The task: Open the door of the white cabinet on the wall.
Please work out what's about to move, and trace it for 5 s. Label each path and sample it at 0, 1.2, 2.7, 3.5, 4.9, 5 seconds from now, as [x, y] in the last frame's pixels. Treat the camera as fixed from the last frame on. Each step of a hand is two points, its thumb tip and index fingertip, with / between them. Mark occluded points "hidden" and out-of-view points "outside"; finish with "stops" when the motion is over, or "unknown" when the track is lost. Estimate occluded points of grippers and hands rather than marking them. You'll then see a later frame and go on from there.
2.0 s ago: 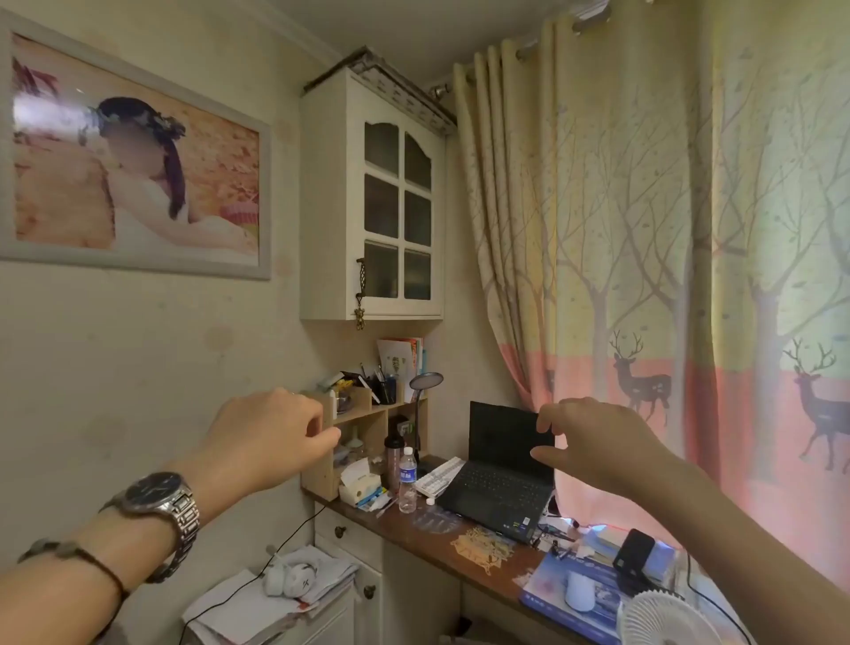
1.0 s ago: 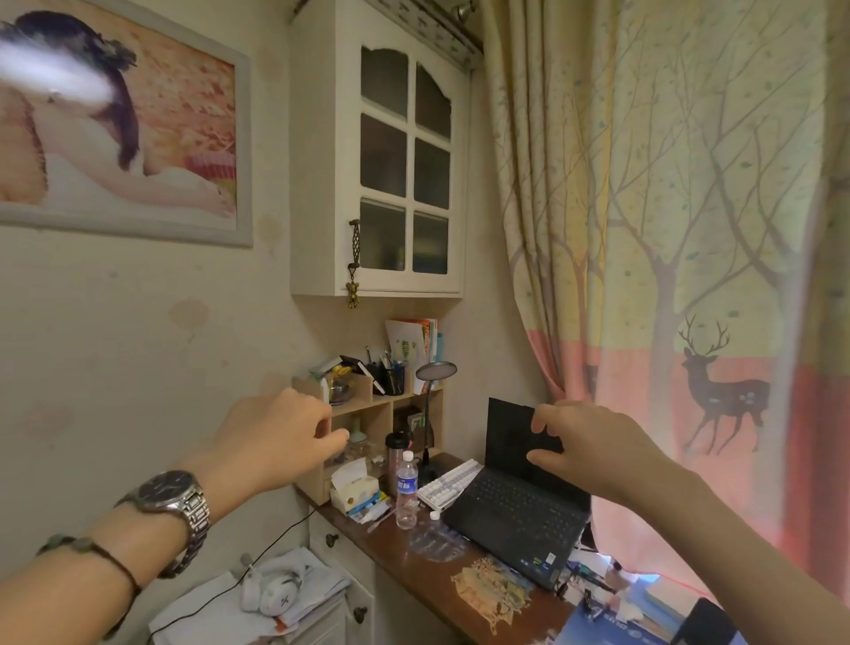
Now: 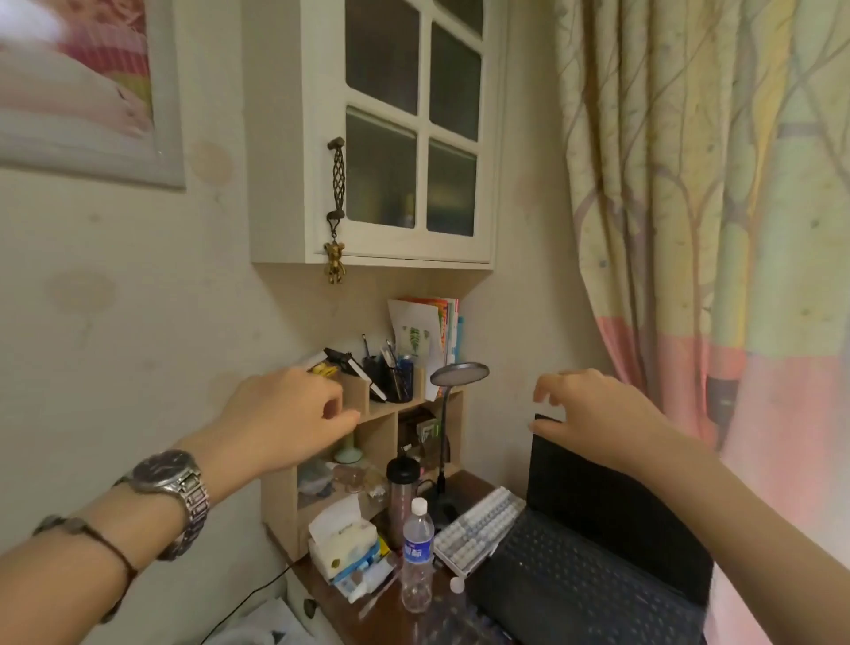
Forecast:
white cabinet door with glass panes: [420, 93] [420, 93] [470, 98] [540, 103] [593, 122] [582, 133]
left hand: [366, 396]/[335, 412] [332, 236]/[325, 243] [392, 236]/[393, 203] [503, 244]/[509, 201] [577, 254]/[572, 251] [560, 256]/[553, 256]
right hand: [524, 421]/[528, 397] [386, 270]/[391, 256] [413, 200]/[410, 189] [509, 208]/[520, 185] [689, 240]/[698, 244] [646, 247]/[659, 247]

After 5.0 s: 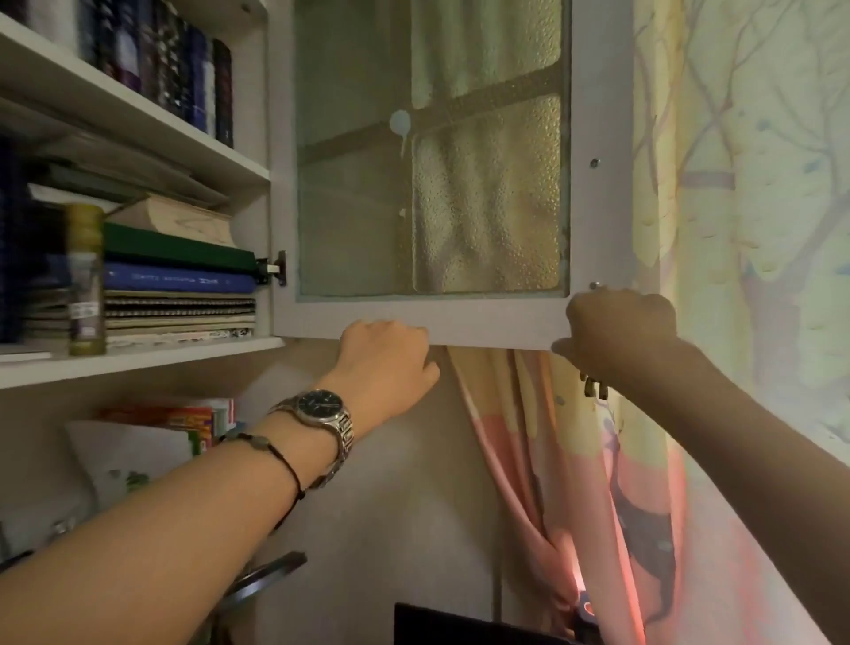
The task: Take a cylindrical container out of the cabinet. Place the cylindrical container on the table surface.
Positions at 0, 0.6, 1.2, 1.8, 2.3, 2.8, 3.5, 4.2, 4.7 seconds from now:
yellow cylindrical tube container: [85, 279] [85, 279] [85, 279] [95, 279] [104, 271] [124, 242] [316, 450] outside outside
left hand: [437, 347]/[419, 343] [91, 375]/[55, 364] outside [22, 275]/[19, 254] [29, 283]/[32, 262] outside [165, 529]/[183, 501] outside outside
right hand: [573, 333]/[590, 333] [200, 398]/[242, 375] [35, 335]/[98, 306] [62, 302]/[106, 282] [67, 301]/[103, 278] [92, 283]/[134, 256] [303, 509]/[327, 448] outside outside

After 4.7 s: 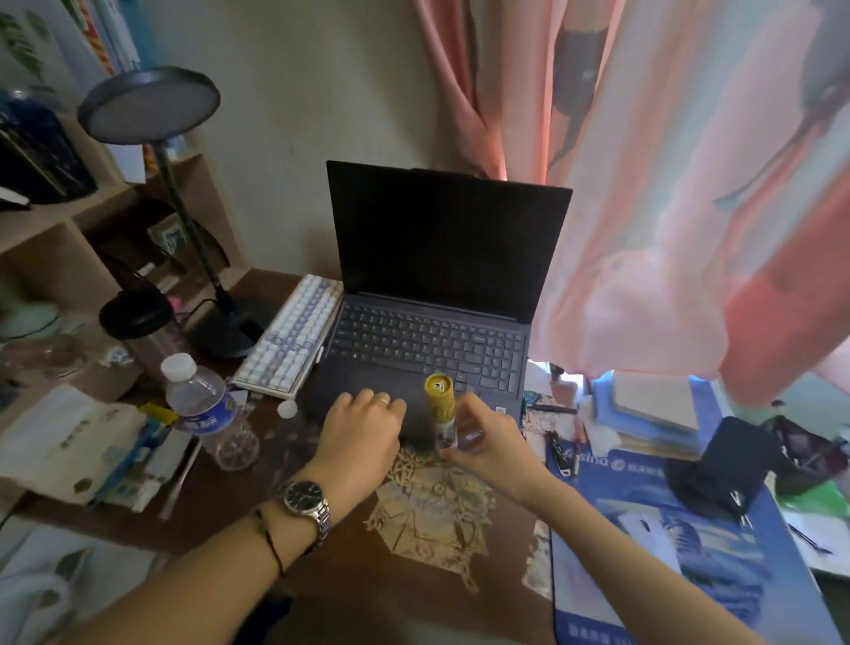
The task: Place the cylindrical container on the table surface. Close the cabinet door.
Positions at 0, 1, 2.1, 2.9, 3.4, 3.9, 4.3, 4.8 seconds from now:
yellow cylindrical tube container: [442, 414] [490, 464] [498, 462] hidden hidden hidden hidden hidden
left hand: [374, 459]/[383, 441] [438, 460]/[445, 443] [432, 341]/[437, 322] outside unknown
right hand: [438, 451]/[449, 424] [480, 488]/[483, 457] [585, 368]/[568, 341] outside outside unknown

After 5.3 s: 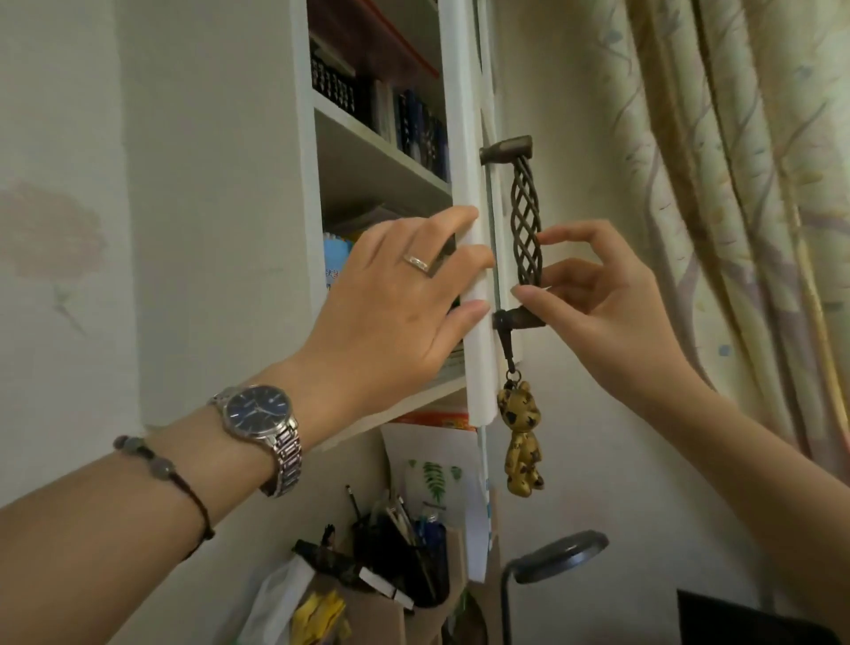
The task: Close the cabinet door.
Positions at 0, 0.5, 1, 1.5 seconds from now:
white cabinet door with glass panes: [475, 166] [413, 171] [405, 179] [399, 178]
left hand: [480, 298]/[474, 254] [355, 309]/[355, 274] [334, 316]/[328, 281] [334, 316]/[324, 281]
right hand: [517, 289]/[534, 242] [403, 302]/[417, 261] [373, 301]/[385, 269] [370, 304]/[381, 267]

